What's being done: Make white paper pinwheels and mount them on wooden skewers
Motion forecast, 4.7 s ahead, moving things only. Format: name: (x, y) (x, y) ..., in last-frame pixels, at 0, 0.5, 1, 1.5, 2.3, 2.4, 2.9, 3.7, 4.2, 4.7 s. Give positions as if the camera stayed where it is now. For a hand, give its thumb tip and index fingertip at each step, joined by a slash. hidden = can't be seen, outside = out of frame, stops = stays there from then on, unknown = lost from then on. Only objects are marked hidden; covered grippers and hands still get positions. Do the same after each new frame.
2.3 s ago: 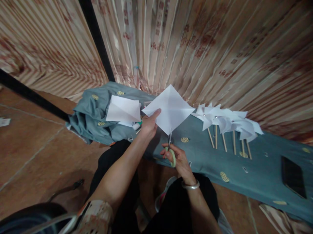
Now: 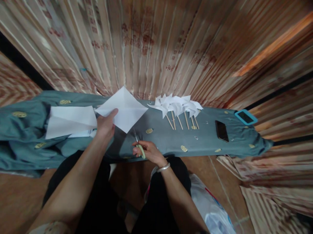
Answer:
creased white paper square: (123, 109) (127, 111) (128, 111) (133, 115) (137, 121) (136, 120) (118, 94) (121, 98) stops
scissors with light green handles: (138, 144) (142, 143) (141, 144) (164, 128) (162, 121) (161, 120) (141, 127) (130, 135) stops
left hand: (119, 108)/(113, 107) (123, 108)/(117, 107) (120, 109)/(117, 108) (123, 113)/(120, 111) (129, 122)/(128, 117) (128, 120)/(126, 117) (110, 96)/(105, 94) (113, 99)/(110, 99) (114, 98)/(112, 100) (115, 99)/(113, 100)
right hand: (132, 150)/(131, 147) (136, 147)/(134, 146) (135, 146)/(134, 146) (157, 128)/(164, 121) (152, 123)/(156, 118) (152, 121)/(156, 118) (136, 126)/(133, 125) (126, 137)/(122, 135) stops

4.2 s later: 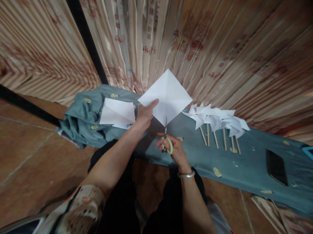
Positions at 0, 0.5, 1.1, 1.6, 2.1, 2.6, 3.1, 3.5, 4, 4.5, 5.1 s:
creased white paper square: (166, 98) (167, 99) (166, 99) (165, 99) (165, 99) (168, 104) (168, 104) (170, 107) (170, 106) (173, 109) (173, 110)
left hand: (161, 99)/(156, 99) (161, 99)/(157, 100) (161, 99)/(156, 99) (160, 98)/(156, 99) (160, 98)/(155, 99) (163, 104)/(158, 101) (163, 103)/(158, 101) (164, 106)/(160, 104) (165, 105)/(160, 104) (166, 107)/(163, 106) (167, 109)/(163, 108)
right hand: (161, 139)/(156, 136) (161, 139)/(157, 135) (160, 139)/(156, 136) (159, 139)/(157, 137) (158, 139)/(158, 136) (160, 138)/(159, 135) (160, 138)/(159, 135) (162, 136)/(163, 137) (162, 137)/(163, 136) (162, 136)/(166, 140) (163, 135)/(164, 139)

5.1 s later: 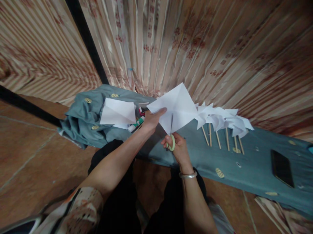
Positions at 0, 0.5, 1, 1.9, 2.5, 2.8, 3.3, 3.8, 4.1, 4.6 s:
creased white paper square: (174, 109) (174, 109) (174, 110) (176, 116) (180, 139) (185, 135) (184, 127) (180, 123) (172, 108) (172, 106)
scissors with light green handles: (171, 135) (171, 135) (171, 136) (207, 145) (203, 144) (208, 140) (202, 138) (196, 137) (188, 143) (176, 145)
left hand: (168, 108)/(164, 107) (168, 109)/(164, 107) (168, 109)/(164, 107) (171, 114)/(167, 111) (176, 135)/(174, 131) (178, 124)/(175, 129) (189, 141)/(186, 136) (181, 131)/(176, 126) (172, 117)/(168, 112) (170, 115)/(166, 108)
right hand: (164, 136)/(165, 140) (164, 136)/(165, 141) (163, 136)/(163, 138) (197, 144)/(195, 139) (191, 146)/(194, 141) (195, 141)/(199, 138) (192, 136)/(195, 136) (185, 137)/(188, 136) (180, 142)/(179, 139) (171, 146)/(168, 148)

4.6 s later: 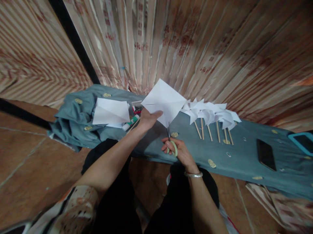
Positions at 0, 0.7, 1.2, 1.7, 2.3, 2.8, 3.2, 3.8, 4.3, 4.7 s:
creased white paper square: (164, 103) (167, 106) (167, 107) (167, 106) (167, 107) (166, 106) (166, 106) (165, 106) (165, 106) (168, 108)

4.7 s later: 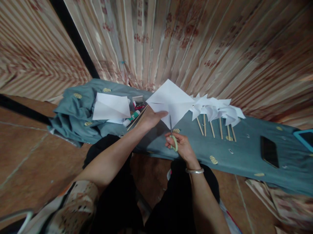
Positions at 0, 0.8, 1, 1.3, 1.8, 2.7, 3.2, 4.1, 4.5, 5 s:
creased white paper square: (170, 103) (170, 104) (170, 105) (172, 107) (172, 108) (174, 110) (174, 110) (174, 111) (171, 108) (164, 101)
scissors with light green handles: (173, 135) (173, 134) (173, 134) (174, 135) (174, 135) (175, 135) (174, 135) (174, 134) (173, 135) (179, 141)
right hand: (165, 138)/(165, 138) (165, 138)/(165, 137) (165, 138)/(165, 137) (166, 137)/(165, 137) (166, 137)/(165, 137) (166, 136)/(167, 138) (166, 136)/(167, 138) (165, 136)/(167, 139) (165, 137)/(166, 138) (171, 145)/(171, 144)

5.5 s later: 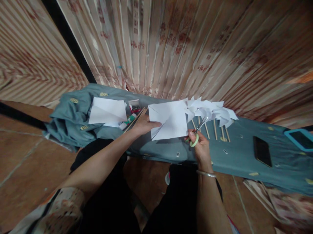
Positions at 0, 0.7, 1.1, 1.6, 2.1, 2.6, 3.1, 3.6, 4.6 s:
creased white paper square: (164, 112) (171, 123) (172, 114) (162, 112) (154, 99) (158, 102) stops
scissors with light green handles: (197, 133) (190, 129) (187, 126) (176, 124) (165, 134) stops
right hand: (189, 132)/(188, 131) (180, 128)/(182, 127) (178, 123)/(180, 124) (169, 122)/(170, 122) (161, 134)/(157, 135) (160, 136)/(157, 137) (160, 135)/(157, 137) (160, 136)/(158, 138) (158, 137)/(158, 138)

